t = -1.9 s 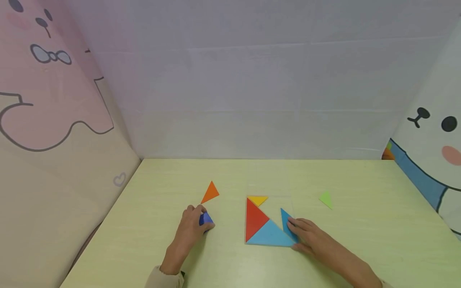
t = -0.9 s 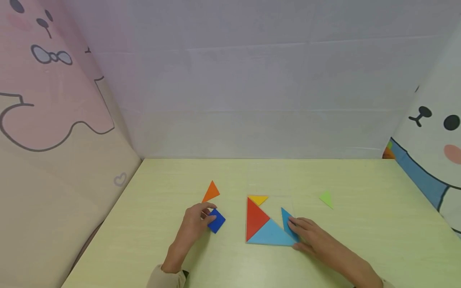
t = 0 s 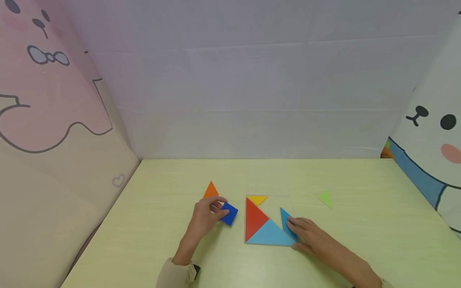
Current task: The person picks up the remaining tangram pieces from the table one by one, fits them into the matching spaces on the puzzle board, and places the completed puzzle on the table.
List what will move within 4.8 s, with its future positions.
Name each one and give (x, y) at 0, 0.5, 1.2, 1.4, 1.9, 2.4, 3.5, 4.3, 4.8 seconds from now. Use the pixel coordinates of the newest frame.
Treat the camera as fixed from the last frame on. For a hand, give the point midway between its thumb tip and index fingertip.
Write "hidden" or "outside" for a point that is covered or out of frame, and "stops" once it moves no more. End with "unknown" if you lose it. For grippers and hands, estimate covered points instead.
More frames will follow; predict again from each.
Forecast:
dark blue square tangram piece: (228, 214) (234, 210) (244, 207) (247, 207) (250, 206) (256, 205) (265, 203) (268, 205) (269, 206)
left hand: (226, 208) (232, 205) (242, 201) (244, 201) (248, 200) (254, 199) (264, 196) (267, 198) (267, 199)

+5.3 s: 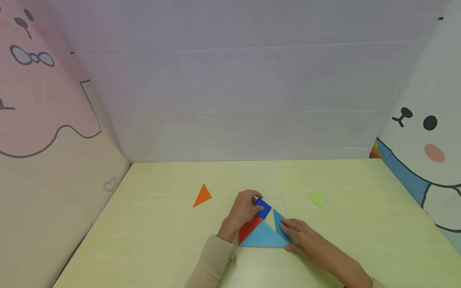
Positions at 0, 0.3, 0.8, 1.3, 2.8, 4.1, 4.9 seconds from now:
left hand: (262, 203) (264, 206) (265, 208) (266, 208) (261, 211) (259, 218) (259, 218)

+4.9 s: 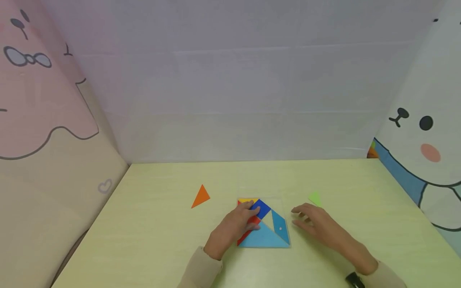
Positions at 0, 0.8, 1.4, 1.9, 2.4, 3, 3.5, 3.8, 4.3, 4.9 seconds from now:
small light green triangle tangram piece: (316, 198) (316, 198) (316, 198) (317, 198) (317, 198) (316, 197) (316, 196) (316, 197) (314, 200) (302, 206)
right hand: (291, 218) (301, 207) (310, 201) (313, 198) (315, 197) (313, 198) (313, 197) (315, 195) (314, 193) (301, 199)

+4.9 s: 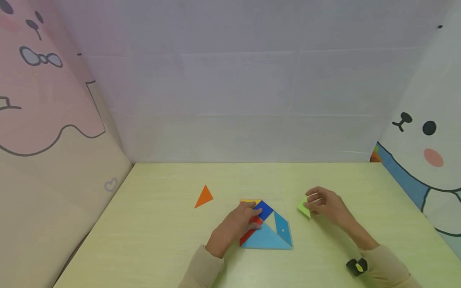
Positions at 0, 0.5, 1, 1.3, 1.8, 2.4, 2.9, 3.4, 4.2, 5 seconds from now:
small light green triangle tangram piece: (305, 207) (291, 211) (282, 214) (280, 215) (276, 217) (273, 219) stops
right hand: (304, 201) (291, 205) (282, 209) (279, 209) (276, 211) (272, 212) (271, 213) (271, 215) stops

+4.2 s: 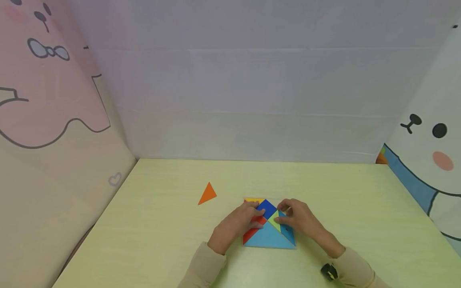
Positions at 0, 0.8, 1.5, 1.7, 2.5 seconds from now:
left hand: (262, 220) (262, 219) (252, 210) (247, 208) (233, 202)
right hand: (275, 216) (276, 216) (278, 226) (277, 232) (277, 238)

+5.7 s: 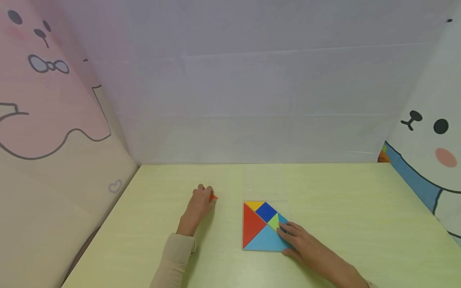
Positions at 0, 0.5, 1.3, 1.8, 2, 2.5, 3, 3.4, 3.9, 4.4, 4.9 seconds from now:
orange triangle tangram piece: (212, 198) (213, 202) (212, 203) (212, 203) (213, 204) (215, 203) (218, 205) (222, 204) (231, 202) (242, 202) (252, 202)
left hand: (213, 199) (212, 200) (213, 201) (212, 204) (212, 204) (213, 203) (215, 202) (219, 200) (229, 198) (239, 197) (251, 196)

